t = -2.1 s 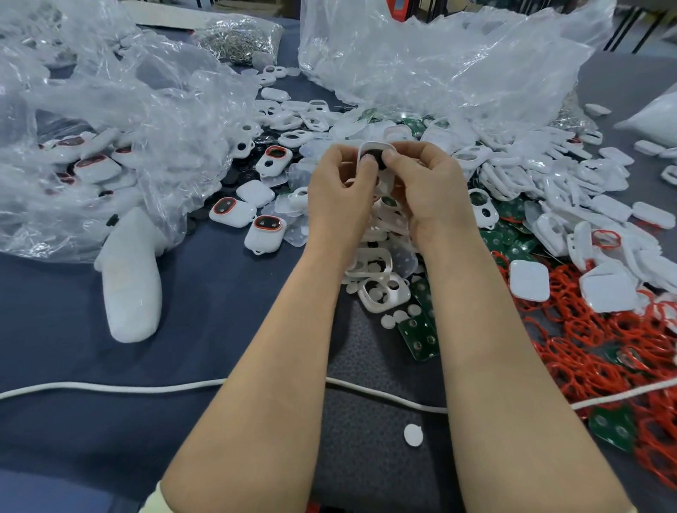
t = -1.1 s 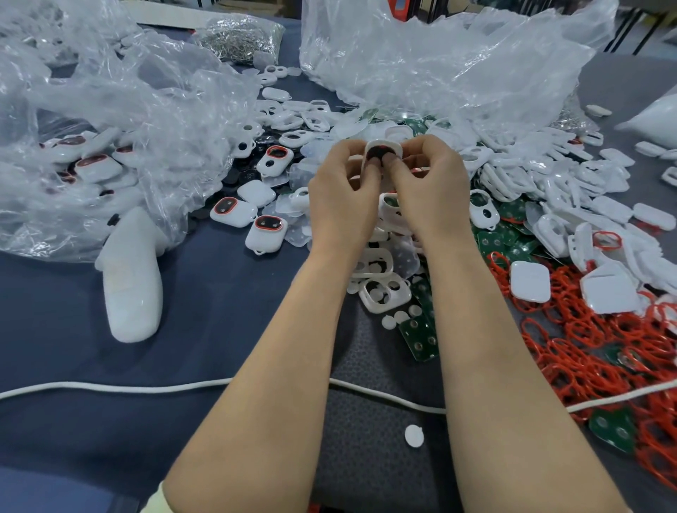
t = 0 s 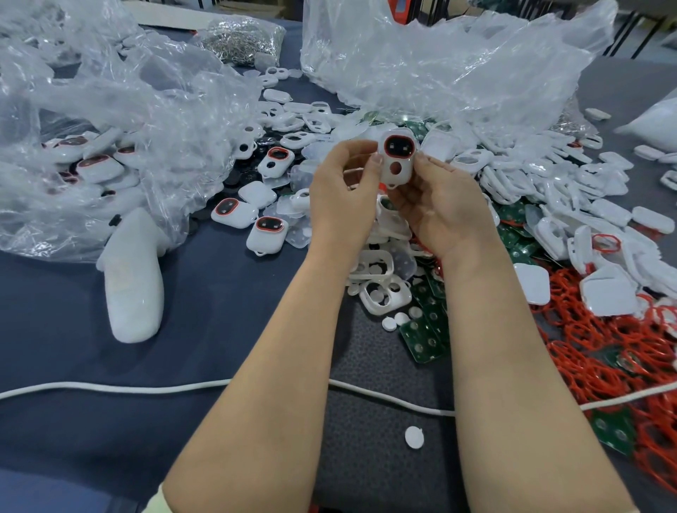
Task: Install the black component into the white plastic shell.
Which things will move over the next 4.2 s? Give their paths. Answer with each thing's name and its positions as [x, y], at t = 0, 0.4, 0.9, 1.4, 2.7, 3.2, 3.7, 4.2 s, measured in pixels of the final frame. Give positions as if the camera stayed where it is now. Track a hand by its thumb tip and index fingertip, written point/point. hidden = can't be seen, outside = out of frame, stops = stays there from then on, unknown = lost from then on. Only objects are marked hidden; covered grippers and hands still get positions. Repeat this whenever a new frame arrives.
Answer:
white plastic shell: [397, 159] [369, 153] [331, 155] [339, 157] [360, 168] [368, 166] stops
black oval component: [399, 146] [365, 147] [329, 147] [337, 148] [358, 160] [366, 158] stops
left hand: [375, 156]/[377, 148] [375, 144]/[373, 160] [329, 152]/[327, 149] [335, 154]/[332, 149] [353, 167]/[353, 159] [364, 165]/[363, 159] stops
right hand: [410, 156]/[393, 156] [378, 158]/[361, 160] [368, 246]/[358, 239] [373, 266]/[382, 265] [401, 153]/[393, 168] [409, 154]/[406, 149] [398, 157]/[399, 154] [405, 157]/[405, 149]

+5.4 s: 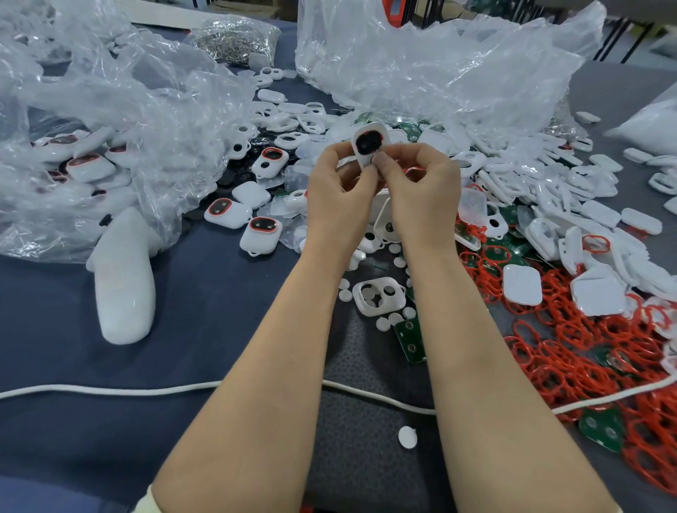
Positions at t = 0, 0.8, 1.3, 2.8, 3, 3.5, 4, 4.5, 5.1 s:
white plastic shell: [370, 146] [375, 143] [373, 148] [275, 137] [277, 135] [323, 157] [362, 170] [365, 169] [368, 166]
black oval component: [368, 142] [372, 136] [371, 143] [267, 133] [272, 129] [322, 151] [359, 163] [363, 163] hidden
translucent plastic insert: hidden hidden hidden [318, 273] [316, 277] [369, 174] [385, 154] [390, 148] [371, 157]
left hand: [370, 170]/[367, 153] [369, 162]/[369, 149] [365, 169]/[370, 153] [280, 147]/[281, 145] [281, 147]/[279, 143] [328, 167]/[326, 161] [358, 178]/[363, 167] [349, 163]/[363, 167] [354, 172]/[364, 165]
right hand: [377, 152]/[378, 150] [377, 153]/[382, 157] [377, 161]/[379, 163] [355, 177]/[376, 139] [305, 266]/[315, 254] [374, 185]/[379, 184] [406, 154]/[398, 147] [400, 163]/[403, 138] [382, 162]/[395, 164]

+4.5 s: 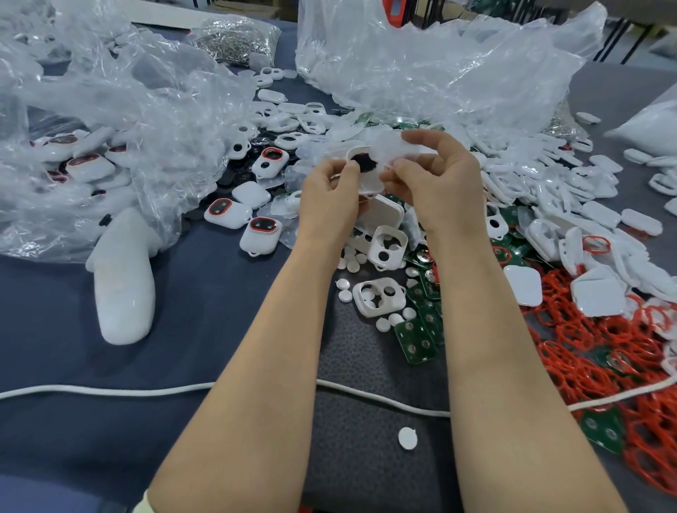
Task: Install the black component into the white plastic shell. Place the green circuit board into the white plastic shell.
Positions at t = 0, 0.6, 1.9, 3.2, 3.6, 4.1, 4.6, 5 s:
translucent plastic insert: [390, 148] [371, 157] [368, 162] [352, 169] stops
green circuit board: hidden hidden hidden hidden hidden [403, 241] [399, 228] [403, 186]
left hand: [349, 164]/[363, 167] [354, 172]/[364, 165] [368, 170]/[370, 173] [354, 168]/[348, 157] stops
right hand: [400, 163]/[403, 138] [382, 163]/[395, 164] [379, 157]/[388, 169] [421, 212]/[409, 215] [375, 253]/[383, 233] [389, 267]/[392, 223] [379, 239]/[388, 220] [406, 170]/[403, 180]

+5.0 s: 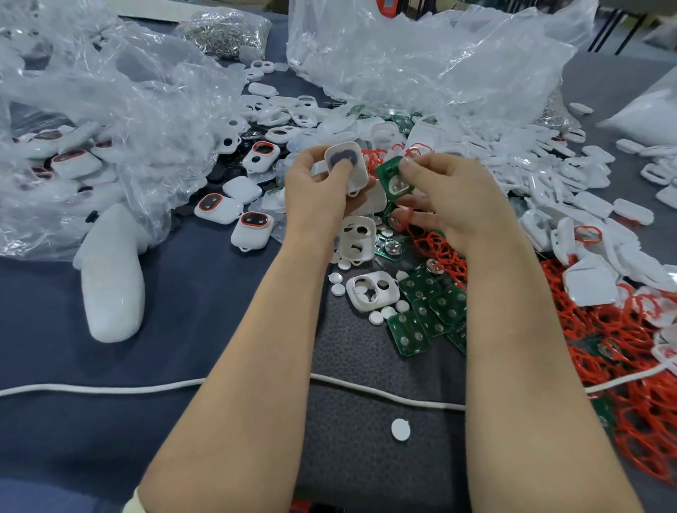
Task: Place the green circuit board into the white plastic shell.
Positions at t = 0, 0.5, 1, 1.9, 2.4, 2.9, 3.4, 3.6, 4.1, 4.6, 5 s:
white plastic shell: [346, 166] [349, 168] [360, 173] [369, 178] [371, 177] [370, 175] [373, 174] [372, 172] [366, 167] stops
translucent plastic insert: [344, 161] [348, 163] [357, 165] hidden hidden hidden hidden hidden hidden hidden hidden
green circuit board: [394, 178] [386, 176] [388, 152] [370, 173] [370, 173] [370, 171] [373, 170] [372, 167] [365, 164] stops
left hand: [348, 159]/[343, 151] [350, 162]/[346, 151] [357, 166]/[361, 158] [348, 157]/[371, 163] [350, 164]/[370, 161] [360, 165]/[367, 163] [367, 168]/[370, 160] [368, 174]/[370, 157] [350, 165]/[368, 152] [357, 170]/[373, 152] [355, 170]/[369, 152]
right hand: [396, 162]/[393, 172] [390, 170]/[393, 169] [400, 145]/[398, 148] [383, 162]/[373, 155] [383, 161]/[373, 148] [382, 162]/[382, 154] [384, 165]/[382, 157] [383, 164]/[382, 155] [377, 154]/[383, 140] [368, 176]/[376, 155] [366, 169]/[373, 155]

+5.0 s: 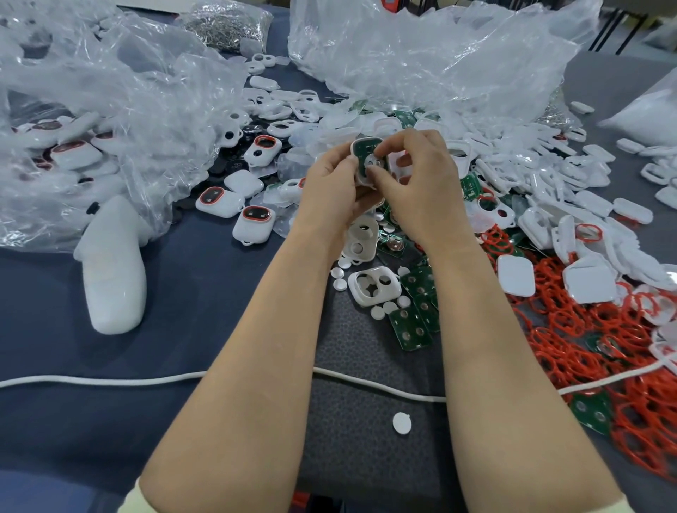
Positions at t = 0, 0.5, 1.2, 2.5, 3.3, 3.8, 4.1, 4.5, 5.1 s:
white plastic shell: [368, 162] [366, 160] [367, 161] [370, 161] [372, 164] [375, 170] stops
green circuit board: [368, 158] [366, 156] [367, 156] [370, 157] [391, 159] [396, 149] [391, 158] [383, 167] [379, 168]
left hand: [357, 165]/[372, 147] [358, 161]/[372, 145] [357, 163]/[366, 148] [371, 165]/[370, 148] [357, 146]/[373, 150] [374, 170]/[373, 154] [361, 153]/[380, 153] [361, 151]/[380, 156] [361, 160]/[377, 155]
right hand: [369, 164]/[376, 150] [370, 160]/[372, 152] [369, 159]/[378, 136] [385, 158]/[383, 142] [401, 152]/[403, 140] [412, 139]/[409, 126] [407, 147]/[398, 136] [398, 153]/[388, 142] [393, 155]/[384, 145]

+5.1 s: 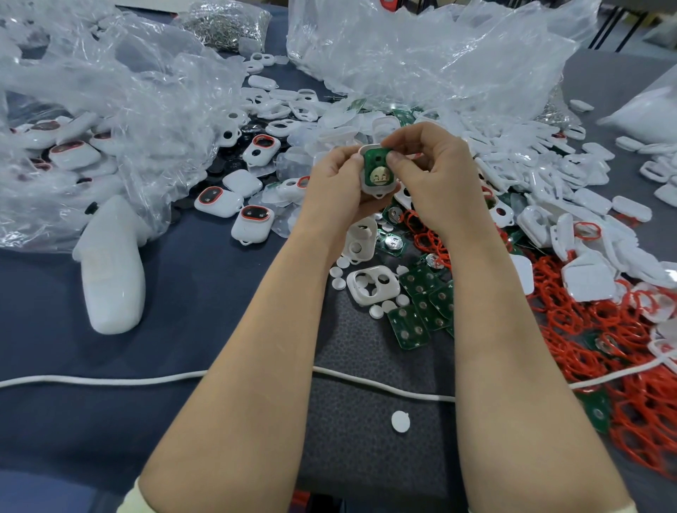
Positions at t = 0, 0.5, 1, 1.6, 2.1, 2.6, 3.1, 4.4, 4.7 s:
left hand: [360, 158]/[375, 154] [362, 159]/[373, 151] [376, 169]/[378, 152] [382, 166]/[383, 142] [372, 165]/[378, 143] [380, 165]/[382, 142] [364, 157]/[380, 149] [374, 169]/[375, 145] [369, 166]/[368, 143]
right hand: [391, 153]/[382, 143] [389, 153]/[382, 143] [384, 151]/[385, 151] [391, 146]/[392, 145] [390, 145]/[392, 145] [391, 146]/[390, 146] [389, 152]/[389, 148] [413, 143]/[396, 144] [417, 159]/[404, 161]

